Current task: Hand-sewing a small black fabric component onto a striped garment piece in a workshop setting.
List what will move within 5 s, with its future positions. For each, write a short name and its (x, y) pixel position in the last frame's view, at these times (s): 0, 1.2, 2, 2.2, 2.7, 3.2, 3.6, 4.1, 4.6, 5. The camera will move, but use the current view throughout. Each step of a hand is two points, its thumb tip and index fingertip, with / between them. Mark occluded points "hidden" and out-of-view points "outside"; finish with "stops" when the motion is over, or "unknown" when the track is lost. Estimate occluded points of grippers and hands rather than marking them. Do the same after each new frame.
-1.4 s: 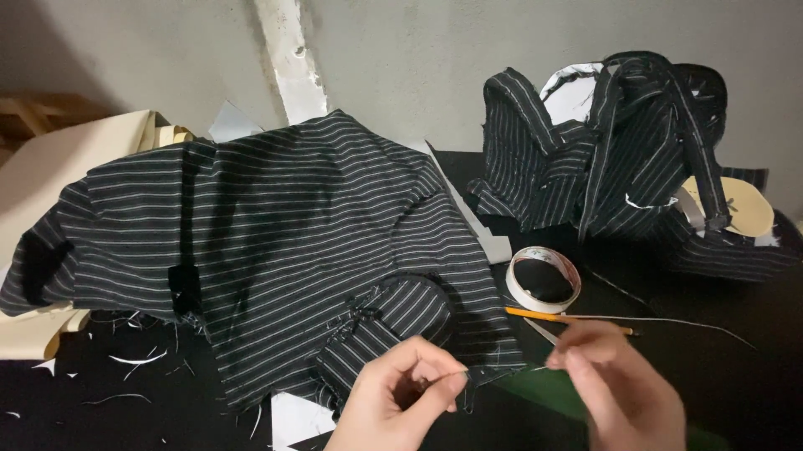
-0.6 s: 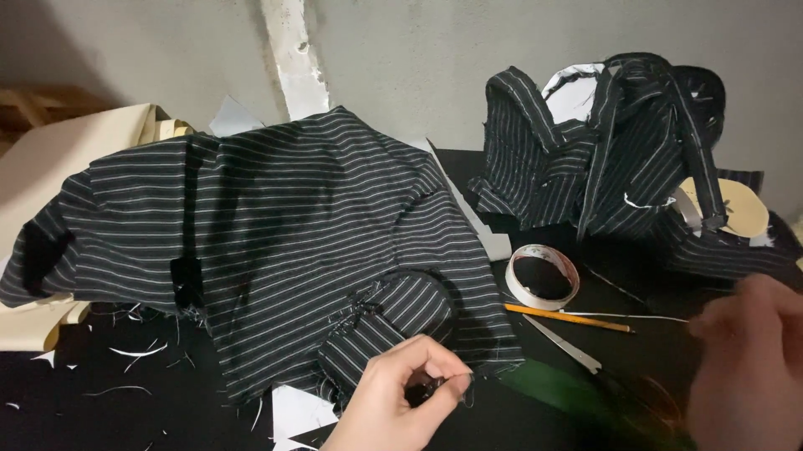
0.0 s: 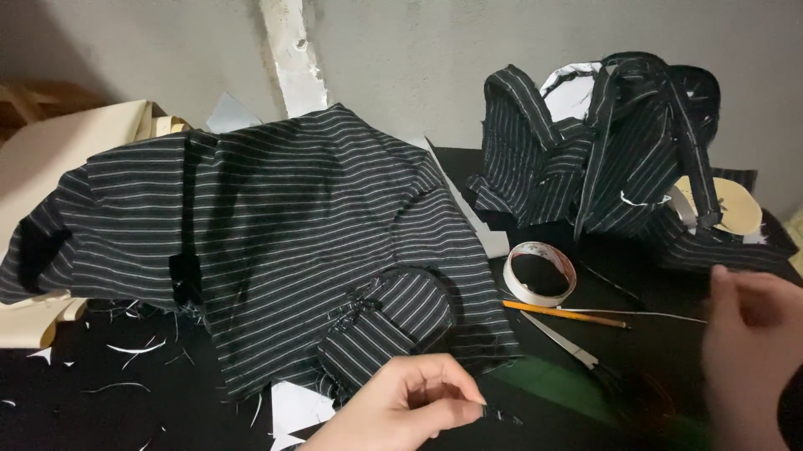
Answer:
small black pinstriped fabric strip: (489, 412) (488, 418) (476, 380) (476, 370) (472, 370) (475, 373) (476, 371) (479, 371) (484, 384) (495, 405)
left hand: (477, 411)/(486, 408) (478, 413)/(483, 411) (478, 393)/(472, 380) (471, 384)/(475, 365) (462, 376)/(466, 383) (463, 374)/(468, 380) (465, 374)/(471, 372) (472, 380)/(478, 374) (473, 382)/(479, 382) (485, 400)/(488, 397)

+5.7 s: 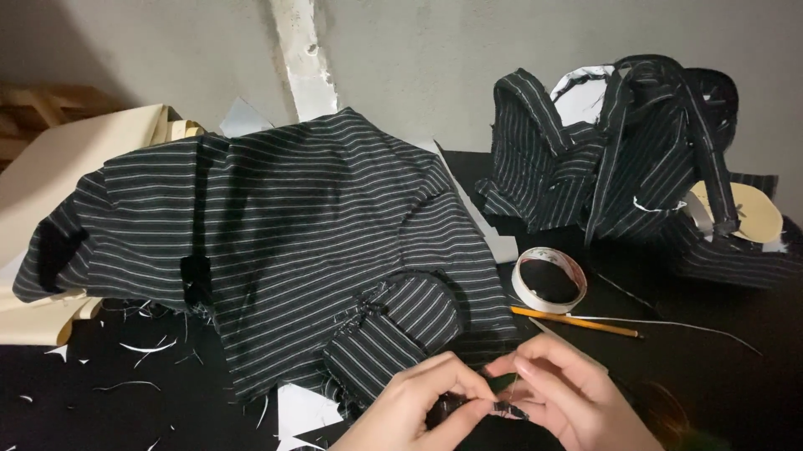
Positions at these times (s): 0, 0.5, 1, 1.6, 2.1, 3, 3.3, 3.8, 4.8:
small black pinstriped fabric strip: (502, 408) (500, 412) (477, 375) (470, 356) (479, 372) (496, 405) (494, 389) (491, 395) (460, 359)
sewing needle with thread: hidden hidden (500, 365) (538, 327) hidden hidden hidden hidden hidden
left hand: (490, 408)/(495, 403) (482, 410)/(492, 404) (464, 377)/(471, 380) (453, 356)/(457, 367) (460, 368)/(465, 380) (483, 399)/(487, 402) (481, 393)/(490, 388) (483, 407)/(479, 395) (451, 365)/(450, 336)
right hand: (519, 361)/(494, 369) (525, 364)/(502, 374) (523, 371)/(515, 369) (569, 336)/(550, 348) (699, 284)/(696, 290) (738, 284)/(727, 295) (522, 417)/(520, 419) (510, 406)/(506, 412) (482, 368)/(489, 382)

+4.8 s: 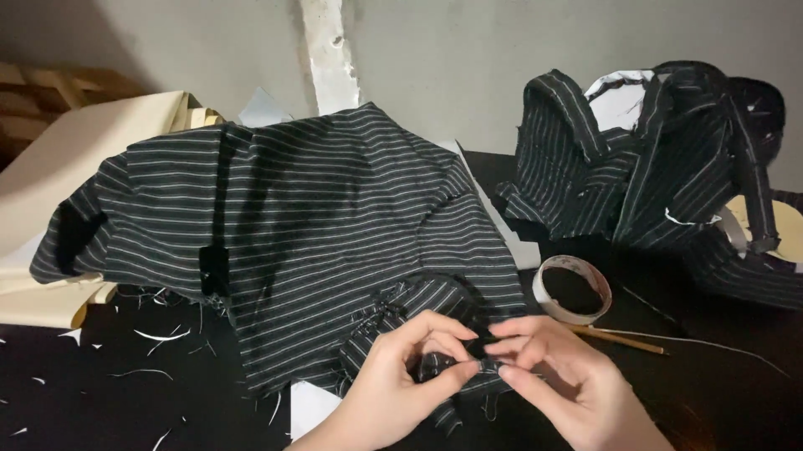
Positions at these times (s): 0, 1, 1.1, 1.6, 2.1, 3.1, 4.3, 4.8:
small black pinstriped fabric strip: (486, 363) (493, 371) (493, 372) (482, 363) (487, 377) (481, 384) (489, 387) (504, 406)
sewing needle with thread: hidden hidden hidden (499, 386) (484, 384) (472, 356) (471, 357) (503, 385)
left hand: (478, 370)/(477, 339) (489, 384)/(484, 368) (489, 386)/(482, 366) (474, 369)/(465, 355) (478, 377)/(469, 366) (469, 374)/(462, 375) (468, 376)/(456, 392) (496, 406)/(478, 407)
right hand: (508, 374)/(515, 389) (504, 368)/(512, 388) (501, 365)/(507, 385) (494, 411)/(484, 370) (536, 364)/(500, 362) (494, 427)/(488, 414) (512, 405)/(512, 433) (536, 385)/(518, 407)

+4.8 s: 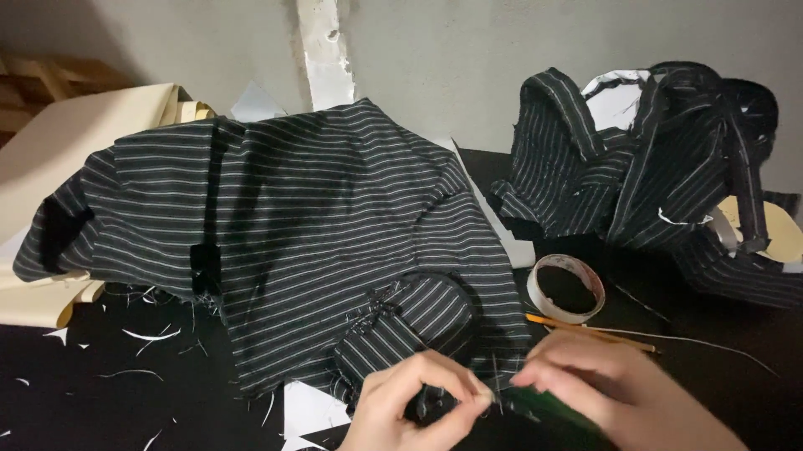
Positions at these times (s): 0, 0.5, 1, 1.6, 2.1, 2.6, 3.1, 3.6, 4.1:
small black pinstriped fabric strip: (498, 402) (511, 424) (509, 424) (493, 394) (499, 393) (504, 396) (500, 396) (498, 392) (511, 413)
sewing needle with thread: (497, 381) hidden hidden hidden hidden hidden (539, 409) (509, 404) hidden
left hand: (490, 402)/(473, 403) (502, 419)/(487, 417) (497, 416)/(484, 414) (483, 394)/(464, 390) (493, 405)/(483, 391) (495, 403)/(485, 398) (503, 411)/(484, 410) (496, 404)/(480, 400) (499, 417)/(489, 412)
right hand: (529, 381)/(511, 403) (571, 314)/(550, 314) (723, 242)/(723, 244) (620, 329)/(614, 331) (518, 407)/(517, 422) (523, 404)/(522, 424) (510, 389)/(512, 414) (511, 437)/(499, 400) (529, 368)/(495, 398)

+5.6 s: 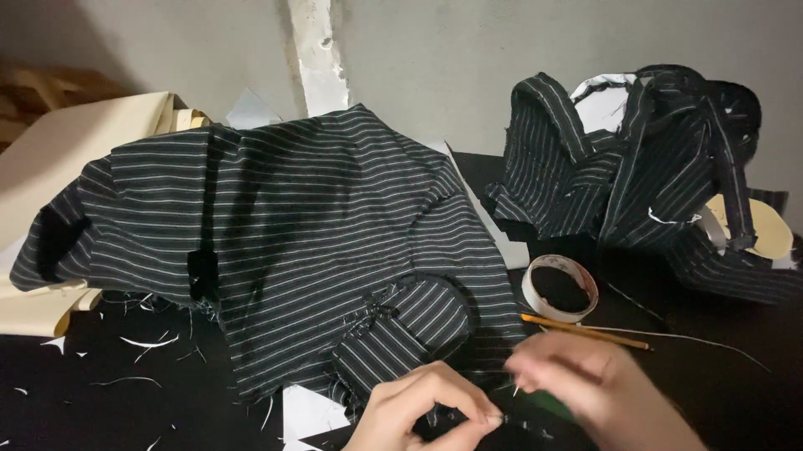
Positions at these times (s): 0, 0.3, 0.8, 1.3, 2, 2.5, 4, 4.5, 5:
small black pinstriped fabric strip: (509, 422) (509, 426) (508, 428) (506, 425) (501, 403) (503, 406) (494, 403) (490, 395) (482, 393)
sewing needle with thread: (516, 390) hidden hidden hidden hidden hidden (483, 389) (474, 381) (459, 365)
left hand: (497, 422)/(487, 422) (497, 422)/(486, 425) (498, 426)/(487, 430) (497, 424)/(485, 428) (493, 406)/(483, 395) (497, 409)/(484, 401) (488, 405)/(471, 407) (479, 390)/(460, 394) (470, 381)/(456, 388)
right hand: (525, 366)/(510, 381) (601, 281)/(582, 301) (640, 255)/(636, 270) (656, 258)/(657, 268) (522, 424)/(538, 445) (512, 418)/(525, 438) (524, 445)/(547, 428) (507, 424)/(501, 411) (515, 439)/(509, 444)

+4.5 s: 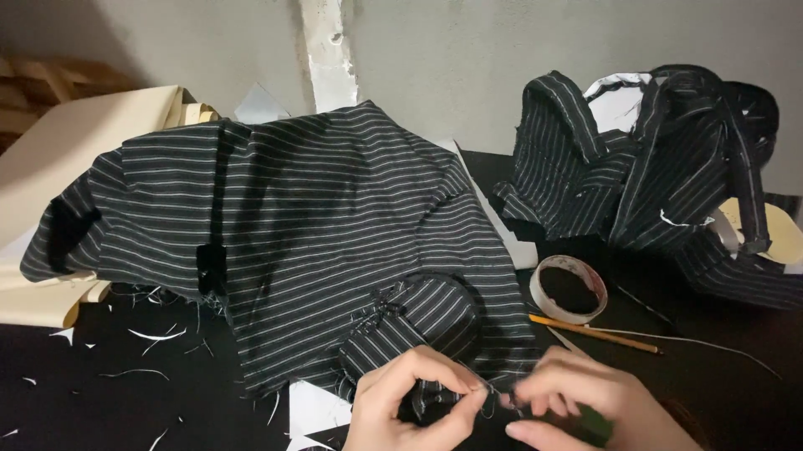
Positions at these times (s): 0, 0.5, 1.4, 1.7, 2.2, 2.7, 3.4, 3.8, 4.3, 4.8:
small black pinstriped fabric strip: (497, 396) (489, 394) (522, 431) (515, 425) (517, 429) (515, 428) (502, 403) (512, 399) (513, 397) (493, 395)
sewing needle with thread: (482, 381) (467, 365) hidden hidden hidden hidden hidden hidden hidden hidden
left hand: (486, 390)/(468, 394) (477, 381)/(463, 388) (515, 434)/(504, 426) (506, 419)/(494, 421) (506, 423)/(493, 424) (504, 421)/(490, 426) (492, 401)/(479, 402) (496, 402)/(495, 391) (500, 403)/(503, 400) (484, 383)/(485, 388)
right hand: (513, 425)/(507, 411) (519, 440)/(514, 444) (541, 328)/(534, 342) (587, 288)/(570, 302) (652, 263)/(658, 271) (689, 254)/(697, 265) (535, 421)/(531, 416) (529, 416)/(542, 423) (534, 402)/(537, 412) (504, 416)/(492, 400)

